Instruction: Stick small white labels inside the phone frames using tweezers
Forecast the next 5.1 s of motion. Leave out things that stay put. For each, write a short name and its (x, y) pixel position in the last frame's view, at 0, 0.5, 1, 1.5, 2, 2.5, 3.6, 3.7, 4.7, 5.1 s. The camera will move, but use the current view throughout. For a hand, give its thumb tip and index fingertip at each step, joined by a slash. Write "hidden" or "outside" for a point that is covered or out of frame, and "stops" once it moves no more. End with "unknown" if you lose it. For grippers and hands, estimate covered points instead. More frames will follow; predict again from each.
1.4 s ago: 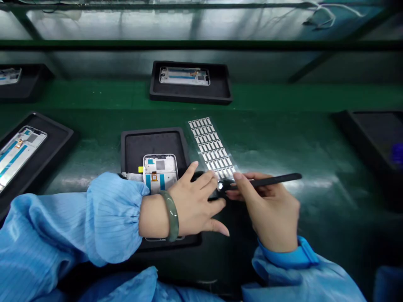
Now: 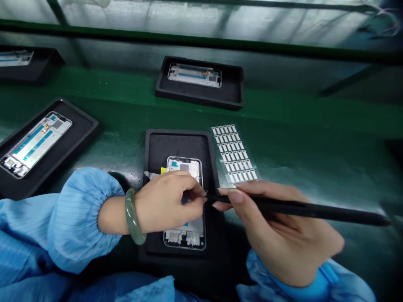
black tweezers: (293, 209) (223, 153) (228, 156) (228, 159) (218, 160) stops
phone frame with blue strips: (184, 202) (182, 209) stops
small white label: (205, 196) (183, 165) (188, 163) (185, 167) (177, 170) stops
left hand: (200, 198)/(200, 203) (175, 202)/(170, 177) (175, 162)/(175, 164) (180, 200)/(174, 171) (177, 206)/(172, 179) (176, 203)/(174, 178) (174, 199)/(180, 172) stops
right hand: (226, 190)/(236, 185) (201, 147)/(203, 150) (206, 146)/(208, 151) (204, 151)/(206, 154) (191, 153)/(195, 159) (189, 155)/(193, 159) (189, 154)/(194, 154) stops

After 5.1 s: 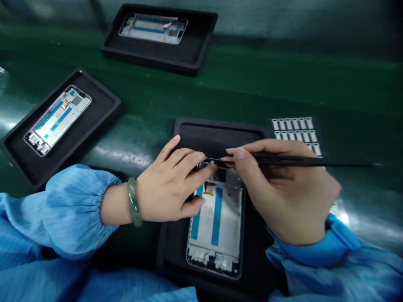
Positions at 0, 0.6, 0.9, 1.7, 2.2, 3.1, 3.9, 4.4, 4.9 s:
black tweezers: (291, 161) (285, 164) (282, 160) (285, 157) (251, 154) (276, 170) (272, 155) (279, 152) (277, 153)
right hand: (234, 149)/(238, 149) (232, 151)/(235, 148) (230, 149)/(232, 148) (231, 149)/(232, 148) (213, 150)/(209, 144) (223, 159)/(224, 156) (217, 153)/(220, 149) (224, 148)/(231, 149) (224, 148)/(230, 149)

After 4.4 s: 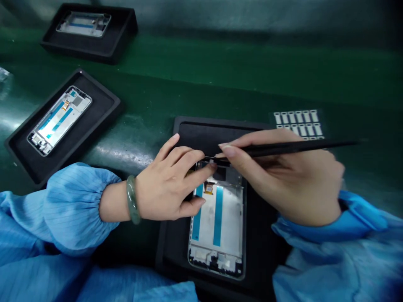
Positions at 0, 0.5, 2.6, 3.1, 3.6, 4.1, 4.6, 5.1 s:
black tweezers: (282, 148) (280, 150) (315, 112) (310, 113) (316, 111) (319, 113) (320, 112) (325, 113)
phone frame with blue strips: (217, 217) (217, 217) hidden hidden hidden (247, 263) (255, 244) (232, 213)
right hand: (225, 146)/(232, 147) (225, 146)/(231, 147) (281, 97)/(278, 104) (277, 98)/(272, 105) (277, 99)/(273, 106) (274, 102)/(274, 107) (277, 103)/(275, 108) (273, 104)/(269, 108)

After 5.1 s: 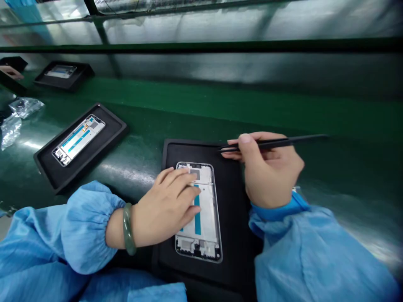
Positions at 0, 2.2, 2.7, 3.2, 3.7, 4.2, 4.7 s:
black tweezers: (274, 143) hidden hidden hidden (334, 212) (338, 224) (373, 238)
black foam tray: (203, 214) (204, 79) (178, 70) stops
phone frame with blue strips: (197, 211) (197, 76) (175, 66) stops
black foam tray: (80, 147) (80, 147) (81, 142) (137, 180) (199, 221) stops
phone frame with blue strips: (79, 140) (79, 140) (79, 137) (131, 175) (195, 207) stops
sheet of white labels: (294, 188) (294, 188) (294, 188) (294, 188) (296, 191) (274, 182) (271, 182)
left hand: (198, 205)/(200, 189) (202, 108)/(199, 97) (108, 154)/(104, 145) (166, 205)/(161, 195) (268, 273)/(280, 238) (291, 285)/(287, 240) (289, 289)/(294, 244)

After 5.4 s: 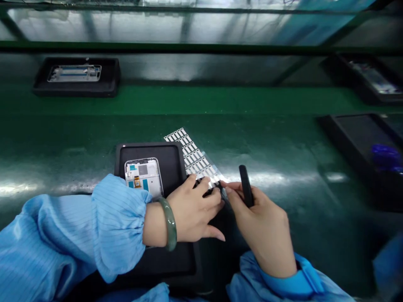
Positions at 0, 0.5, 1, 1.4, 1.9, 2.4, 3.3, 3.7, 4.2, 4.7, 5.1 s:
black tweezers: (246, 185) (253, 185) (276, 175) (255, 166) (271, 174) (251, 167) (247, 163) (261, 164) (259, 161) (273, 175) (254, 175)
small white label: hidden hidden hidden hidden hidden hidden hidden (212, 171) (215, 170) (205, 175) (196, 179)
left hand: (228, 240)/(223, 198) (229, 239)/(223, 199) (229, 237)/(224, 202) (230, 241)/(223, 203) (231, 223)/(223, 198) (176, 182)/(175, 184) (203, 209)/(203, 184) (205, 200)/(202, 180) (204, 195)/(202, 183) (196, 181)/(194, 186) (192, 181)/(192, 184)
right hand: (228, 188)/(227, 185) (227, 186)/(227, 185) (256, 163)/(248, 173) (229, 159)/(235, 165) (256, 161)/(249, 168) (221, 156)/(224, 160) (219, 164)/(225, 159) (228, 161)/(237, 161) (229, 158)/(234, 159) (230, 169)/(237, 165) (215, 172)/(222, 167)

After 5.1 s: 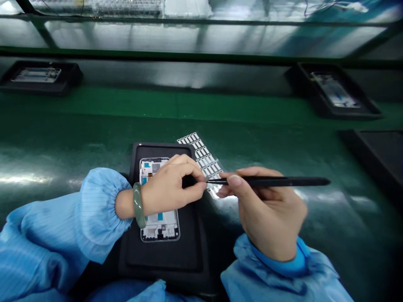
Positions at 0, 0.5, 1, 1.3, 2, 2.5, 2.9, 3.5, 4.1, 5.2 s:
black tweezers: (268, 181) (232, 157) (186, 154) (186, 155) (185, 155) (185, 156) (191, 153) (186, 155) stops
phone frame with blue strips: (159, 199) (160, 200) (163, 213) stops
small white label: (207, 181) (190, 167) (158, 171) stops
left hand: (203, 183)/(203, 186) (156, 193)/(152, 168) (156, 201)/(154, 178) (157, 201)/(154, 178) (158, 204)/(154, 180) (156, 199)/(160, 178) (157, 199)/(160, 178) (157, 198)/(161, 175) stops
right hand: (227, 176)/(234, 172) (206, 153)/(211, 156) (165, 155)/(172, 160) (164, 157)/(171, 162) (162, 157)/(170, 162) (161, 159)/(169, 162) (165, 157)/(171, 152) (161, 159)/(166, 158) stops

